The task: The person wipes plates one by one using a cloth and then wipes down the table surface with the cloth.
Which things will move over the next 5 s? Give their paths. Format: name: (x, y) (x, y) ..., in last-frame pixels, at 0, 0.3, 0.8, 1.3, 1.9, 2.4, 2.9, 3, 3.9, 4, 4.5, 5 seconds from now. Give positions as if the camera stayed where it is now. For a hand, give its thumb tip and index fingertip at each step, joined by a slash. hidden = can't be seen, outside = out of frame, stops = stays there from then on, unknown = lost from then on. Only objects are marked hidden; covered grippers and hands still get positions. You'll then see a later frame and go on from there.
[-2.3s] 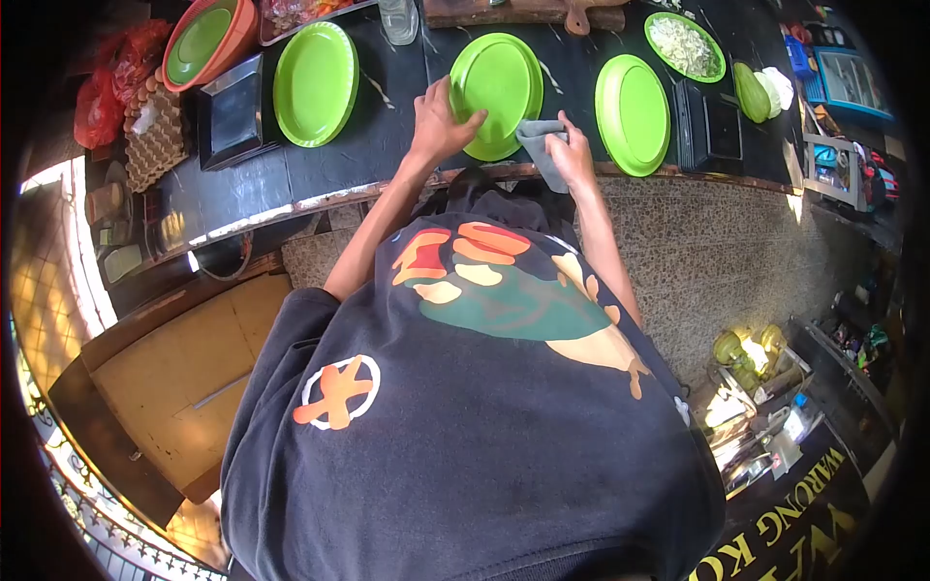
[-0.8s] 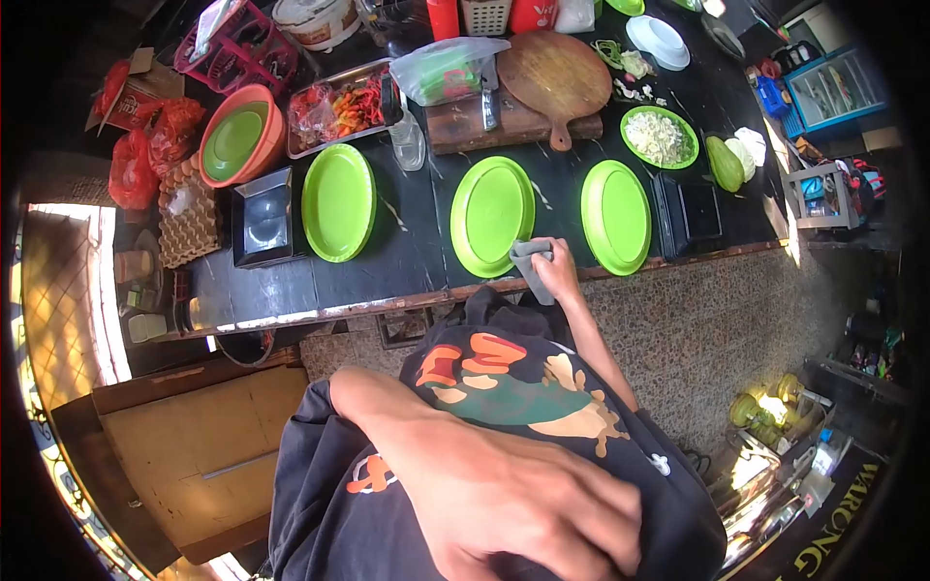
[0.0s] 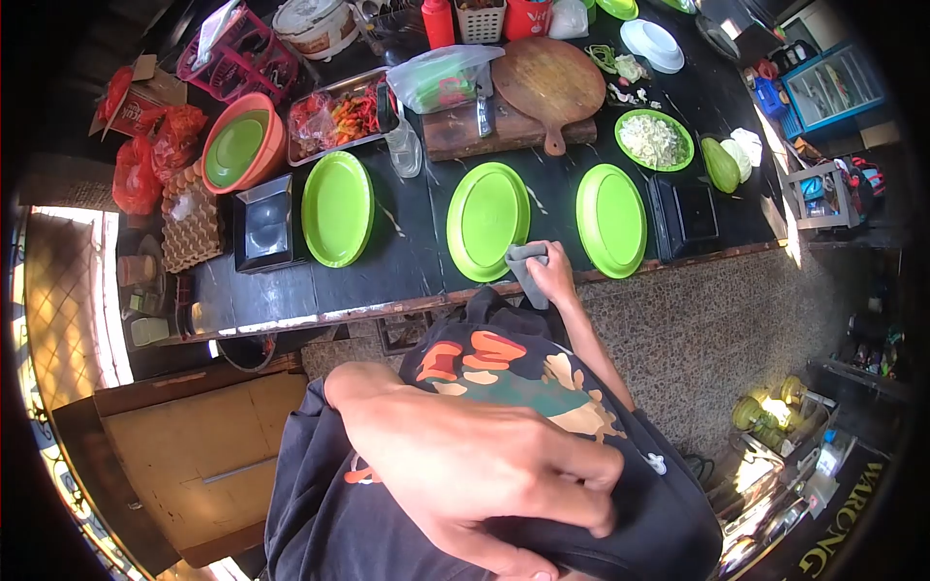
grey cloth: (526, 270) (524, 269) (595, 269) (554, 262) (514, 256) (504, 259) (529, 215) (515, 192) (460, 202) (466, 214) (469, 169) (511, 253)
green oval plate: (488, 221) (488, 221) (488, 221) (488, 221) (488, 218) (499, 202) (487, 222) (486, 222) (489, 219) (486, 220) (486, 225) (490, 218)
left hand: (567, 563)/(574, 538) outside outside unknown
right hand: (529, 260)/(530, 247) (527, 263)/(530, 247) (615, 260)/(602, 248) unknown

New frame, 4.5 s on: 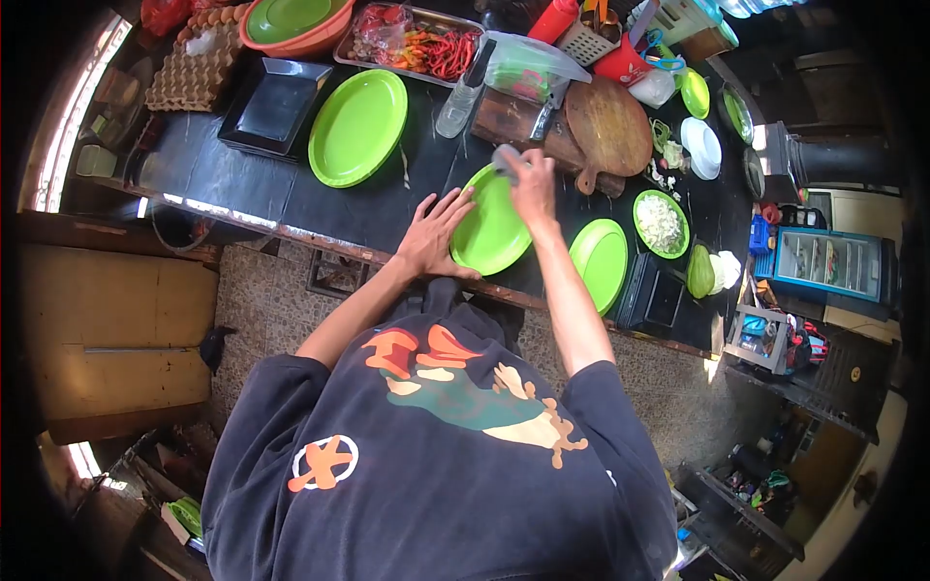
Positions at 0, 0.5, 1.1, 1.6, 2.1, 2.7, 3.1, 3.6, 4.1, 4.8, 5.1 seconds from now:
grey cloth: (507, 161) (505, 257) (487, 277) (478, 239) (468, 245) (472, 247) (528, 252) (511, 222) (486, 246) (510, 247) (524, 275)
left hand: (477, 277)/(471, 201) (479, 276)/(474, 199) (474, 277)/(474, 198) (472, 279)/(466, 193) (471, 276)/(465, 191) (474, 276)/(466, 192) (474, 276)/(468, 195) (473, 277)/(469, 193) (475, 276)/(470, 192) (475, 273)/(470, 192) (486, 240)/(459, 196)
right hand: (511, 182)/(502, 155) (509, 261)/(509, 233) (497, 288)/(491, 258) (489, 253)/(480, 225) (479, 255)/(459, 232) (488, 259)/(465, 236) (531, 267)/(522, 243) (508, 234)/(510, 212) (491, 256)/(484, 230) (512, 259)/(514, 241) (534, 272)/(535, 247)

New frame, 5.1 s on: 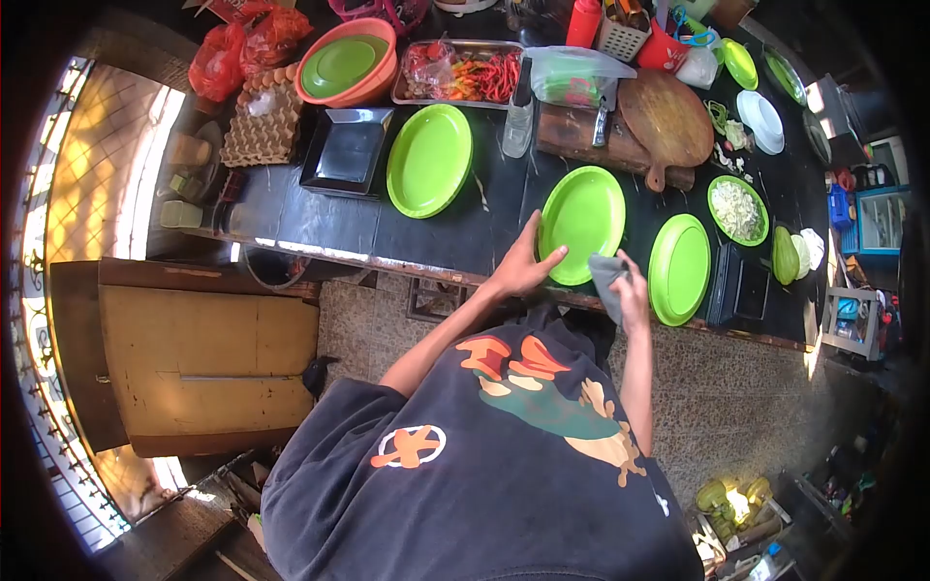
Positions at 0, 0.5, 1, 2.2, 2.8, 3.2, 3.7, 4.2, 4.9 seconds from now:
grey cloth: (607, 282) (538, 286) (465, 230) (655, 309) (661, 329) (668, 333) (623, 291) (630, 247) (566, 270)
green oval plate: (581, 225) (509, 218) (434, 167) (429, 160) stops
green oval plate: (680, 269) (680, 269) (680, 269) (680, 269) (681, 271) (684, 270) (584, 247) (576, 246) (583, 250)
left hand: (564, 250)/(535, 211) (497, 231)/(471, 217) (393, 172)/(393, 171) (627, 254)/(627, 235) (688, 247)/(691, 214) (694, 245)/(688, 208) (557, 244)/(534, 214) (546, 267)/(531, 217) (554, 274)/(539, 214)
right hand: (616, 278)/(615, 253) (551, 289)/(533, 272) (480, 230)/(460, 217) (660, 318)/(662, 292) (662, 337)/(667, 324) (669, 341)/(678, 322) (633, 301)/(630, 280) (627, 258)/(637, 236) (582, 277)/(565, 254)

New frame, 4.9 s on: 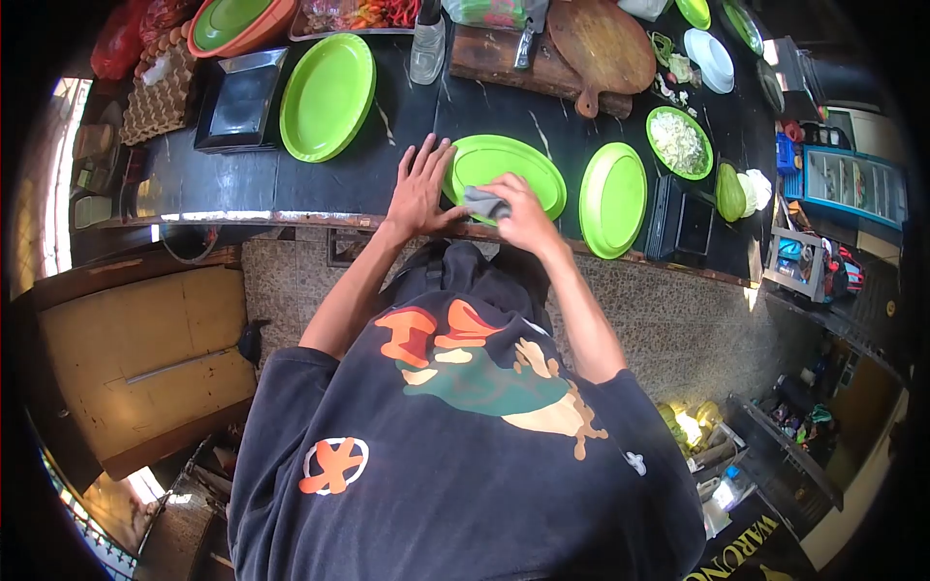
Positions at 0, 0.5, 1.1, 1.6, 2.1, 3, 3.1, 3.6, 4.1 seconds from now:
grey cloth: (485, 203) (466, 187) (541, 155) (482, 123) (562, 163) (546, 145) (512, 134) (551, 142) (575, 205)
right hand: (505, 211)/(484, 186) (485, 200)/(470, 172) (542, 161)/(544, 143) (484, 135)/(480, 112) (556, 169)/(560, 150) (547, 149)/(540, 136) (520, 142)/(506, 129) (550, 149)/(547, 132) (567, 207)/(579, 193)

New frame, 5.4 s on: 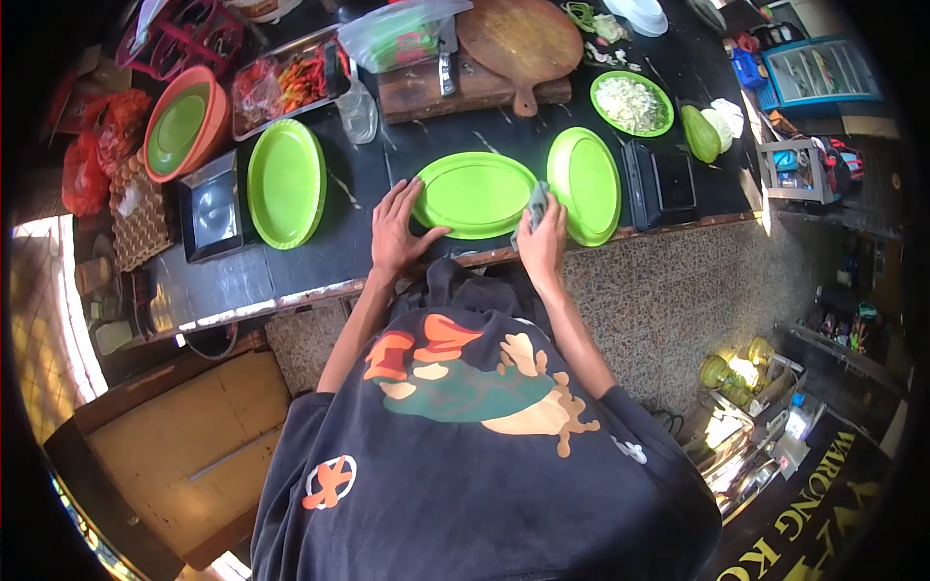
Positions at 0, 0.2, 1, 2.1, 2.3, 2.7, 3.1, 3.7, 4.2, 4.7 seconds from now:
grey cloth: (535, 208) (532, 215) (513, 192) (463, 174) (432, 210) (490, 169) (448, 187) (418, 174) (431, 194) (449, 222)
left hand: (446, 229)/(420, 182) (446, 228)/(420, 183) (444, 229)/(415, 185) (447, 226)/(419, 181) (443, 227)/(419, 183) (447, 226)/(418, 182) (444, 226)/(415, 183) (434, 227)/(396, 193) stops
right hand: (527, 209)/(544, 190) (527, 215)/(548, 197) (505, 203)/(512, 180) (460, 185)/(465, 166) (433, 217)/(430, 192) (483, 180)/(485, 158) (458, 198)/(445, 176) (430, 176)/(413, 167) (427, 205)/(427, 189) (437, 218)/(440, 205)

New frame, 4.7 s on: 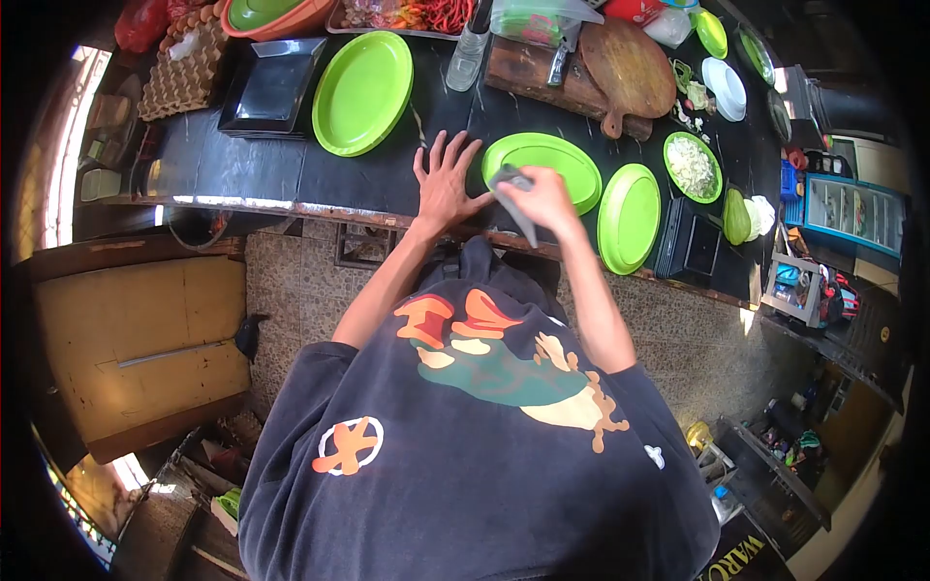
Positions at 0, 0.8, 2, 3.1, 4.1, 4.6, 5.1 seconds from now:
grey cloth: (513, 196) (497, 204) (519, 196) (559, 208) (584, 183) (507, 129) (576, 152)
green oval plate: (541, 174) (547, 172) (552, 169) (558, 172) (523, 173) (526, 176) (516, 170)
left hand: (492, 193)/(477, 143) (484, 204)/(492, 152) (504, 199)/(505, 142) (521, 202)/(526, 139) (500, 211)/(504, 140) (500, 216)/(495, 142) (484, 210)/(466, 146)
right hand: (505, 187)/(509, 177) (498, 221)/(496, 196) (518, 209)/(531, 185) (549, 209)/(566, 191) (581, 183)/(594, 167) (508, 139)/(511, 121) (568, 153)/(572, 147)

